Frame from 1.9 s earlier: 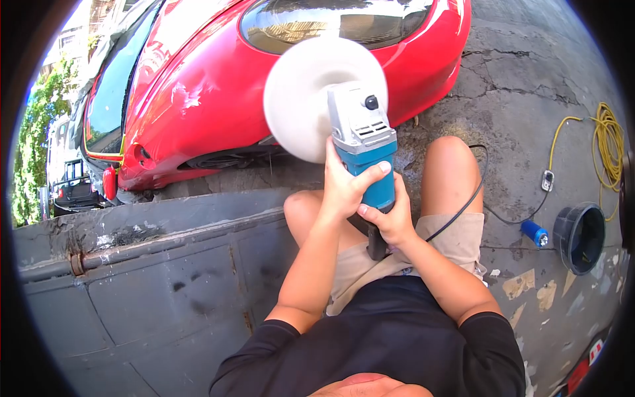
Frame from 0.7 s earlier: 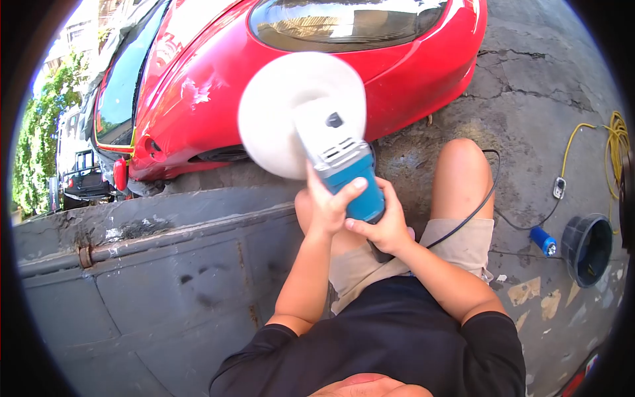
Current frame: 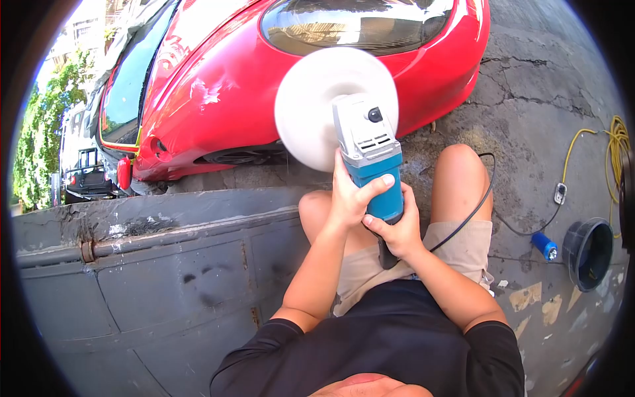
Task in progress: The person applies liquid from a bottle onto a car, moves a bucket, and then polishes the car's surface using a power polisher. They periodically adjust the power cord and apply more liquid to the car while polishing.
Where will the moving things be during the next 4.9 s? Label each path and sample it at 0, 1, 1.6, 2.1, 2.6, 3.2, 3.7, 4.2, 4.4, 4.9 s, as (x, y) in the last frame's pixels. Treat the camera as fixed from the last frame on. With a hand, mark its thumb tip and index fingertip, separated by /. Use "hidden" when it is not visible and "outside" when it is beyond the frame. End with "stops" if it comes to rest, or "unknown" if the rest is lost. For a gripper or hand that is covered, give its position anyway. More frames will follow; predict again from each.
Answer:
teal power polisher with white pad: (363, 142) (297, 146) (367, 146) (225, 121) (275, 128) (323, 153) (228, 101) (230, 117) (229, 110) (220, 104)
left hand: (389, 176)/(366, 144) (321, 177)/(323, 154) (391, 179)/(365, 146) (221, 117)/(232, 105) (281, 146)/(280, 120) (340, 172)/(323, 141) (219, 91)/(237, 81) (228, 116)/(237, 103) (224, 110)/(235, 98) (214, 101)/(226, 92)
right hand: (365, 219)/(389, 184) (319, 223)/(344, 174) (366, 220)/(391, 187) (245, 190)/(273, 125) (301, 214)/(324, 147) (344, 233)/(367, 171) (236, 163)/(271, 109) (253, 186)/(278, 129) (247, 176)/(273, 121) (239, 164)/(260, 116)

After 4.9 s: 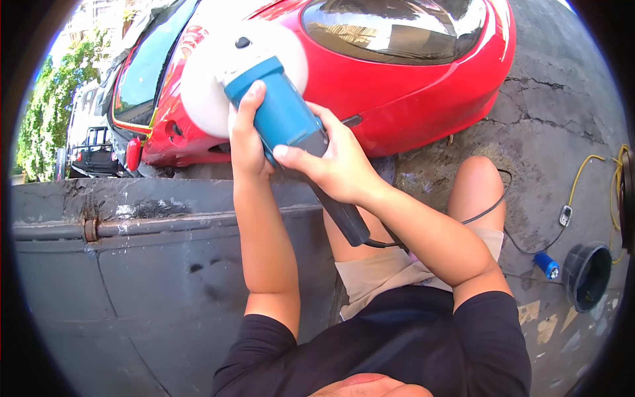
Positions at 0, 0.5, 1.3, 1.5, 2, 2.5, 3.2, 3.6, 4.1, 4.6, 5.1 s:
teal power polisher with white pad: (261, 89) (263, 86) (300, 133) (303, 132) (302, 125) (293, 126) (326, 146) (280, 109) (279, 104) (285, 109) (283, 108)
left hand: (256, 86)/(264, 79) (257, 80)/(267, 75) (301, 143)/(308, 126) (305, 145)/(306, 126) (306, 135)/(309, 117) (294, 136)/(303, 121) (332, 164)/(331, 141) (278, 109)/(290, 100) (280, 105)/(283, 93) (286, 111)/(290, 97) (283, 111)/(286, 98)
right hand: (279, 153)/(300, 108) (284, 146)/(302, 104) (322, 211)/(339, 156) (324, 212)/(342, 157) (328, 203)/(345, 147) (316, 203)/(335, 148) (342, 226)/(363, 171) (300, 181)/(326, 136) (298, 175)/(323, 133) (303, 181)/(330, 138) (301, 181)/(327, 137)

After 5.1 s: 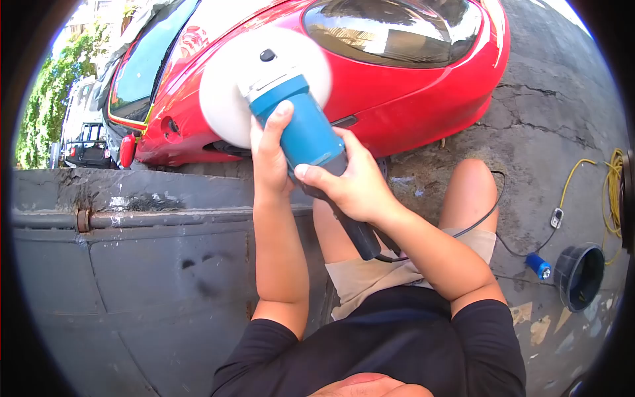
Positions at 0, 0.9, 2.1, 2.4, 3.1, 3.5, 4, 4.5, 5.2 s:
teal power polisher with white pad: (283, 102) (326, 143) (391, 162) (432, 159) (393, 167) (468, 142) (396, 164) (474, 135) (434, 144)
left hand: (284, 105)/(286, 94) (351, 166)/(328, 136) (417, 189)/(393, 162) (453, 186)/(431, 160) (415, 192)/(396, 165) (483, 166)/(464, 142) (420, 192)/(401, 165) (491, 156)/(473, 134) (457, 169)/(433, 145)
right hand: (299, 172)/(324, 134) (345, 216)/(365, 171) (397, 226)/(413, 191) (427, 219)/(438, 197) (399, 228)/(418, 194) (453, 195)/(462, 183) (403, 228)/(422, 195) (461, 189)/(473, 177) (430, 211)/(445, 185)

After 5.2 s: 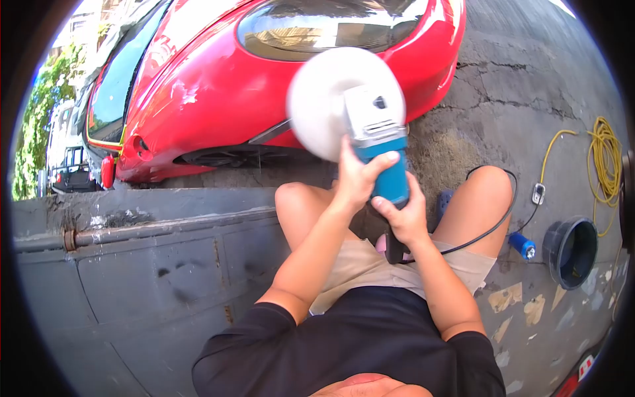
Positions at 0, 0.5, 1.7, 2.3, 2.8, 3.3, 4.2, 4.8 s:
teal power polisher with white pad: (371, 131) (356, 143) (337, 164) (345, 158) (393, 128) (321, 174) (370, 149) (327, 173)
left hand: (395, 153)/(372, 132) (379, 164)/(355, 144) (353, 184)/(343, 162) (361, 181)/(354, 160) (418, 157)/(385, 133) (346, 193)/(327, 171) (391, 176)/(368, 151) (346, 191)/(332, 168)
right hand: (374, 200)/(394, 171) (362, 208)/(380, 177) (350, 218)/(370, 185) (356, 216)/(377, 181) (391, 188)/(400, 165) (343, 219)/(355, 189) (368, 197)/(382, 172) (340, 213)/(351, 186)

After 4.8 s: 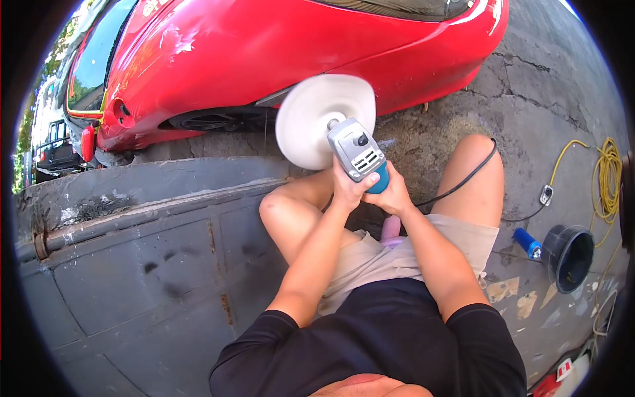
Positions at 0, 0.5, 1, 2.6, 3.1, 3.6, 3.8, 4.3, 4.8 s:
teal power polisher with white pad: (350, 147) (423, 120) (472, 109) hidden (157, 221) (192, 221) (200, 186) (396, 140) (437, 129)
black power cord: (470, 177) (470, 177) (470, 177) hidden (508, 170) (502, 208) (487, 236) (489, 163) (489, 163)
left hand: (378, 173)/(358, 143) (448, 158)/(422, 125) (486, 139)/(457, 108) unknown
right hand: (360, 195)/(373, 164) (410, 174)/(426, 155) (449, 151)/(454, 144) unknown

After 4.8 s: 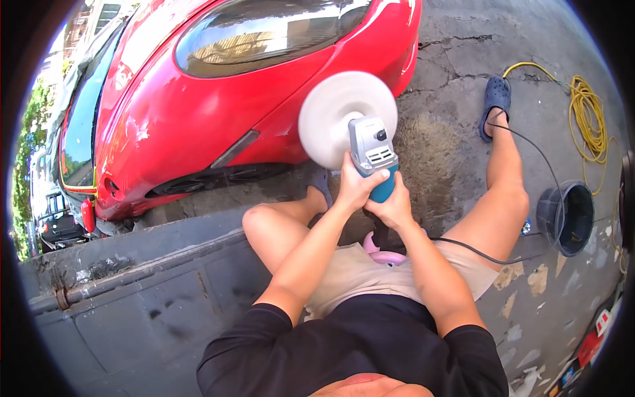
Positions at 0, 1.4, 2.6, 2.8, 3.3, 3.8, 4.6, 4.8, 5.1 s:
teal power polisher with white pad: (367, 145) (338, 155) (394, 102) (397, 102) (337, 164) (301, 182) (316, 179) (350, 154) (385, 129)
left hand: (388, 171)/(366, 149) (367, 180)/(345, 155) (424, 127)/(397, 110) (425, 126)/(399, 110) (365, 184)/(343, 160) (331, 197)/(307, 177) (343, 195)/(326, 175) (375, 178)/(359, 154) (405, 163)/(381, 136)
right hand: (362, 199)/(384, 173) (351, 203)/(367, 169) (395, 163)/(418, 130) (397, 162)/(417, 131) (351, 209)/(365, 171) (327, 222)/(332, 181) (343, 217)/(348, 177) (365, 200)/(379, 163) (378, 181)/(399, 153)

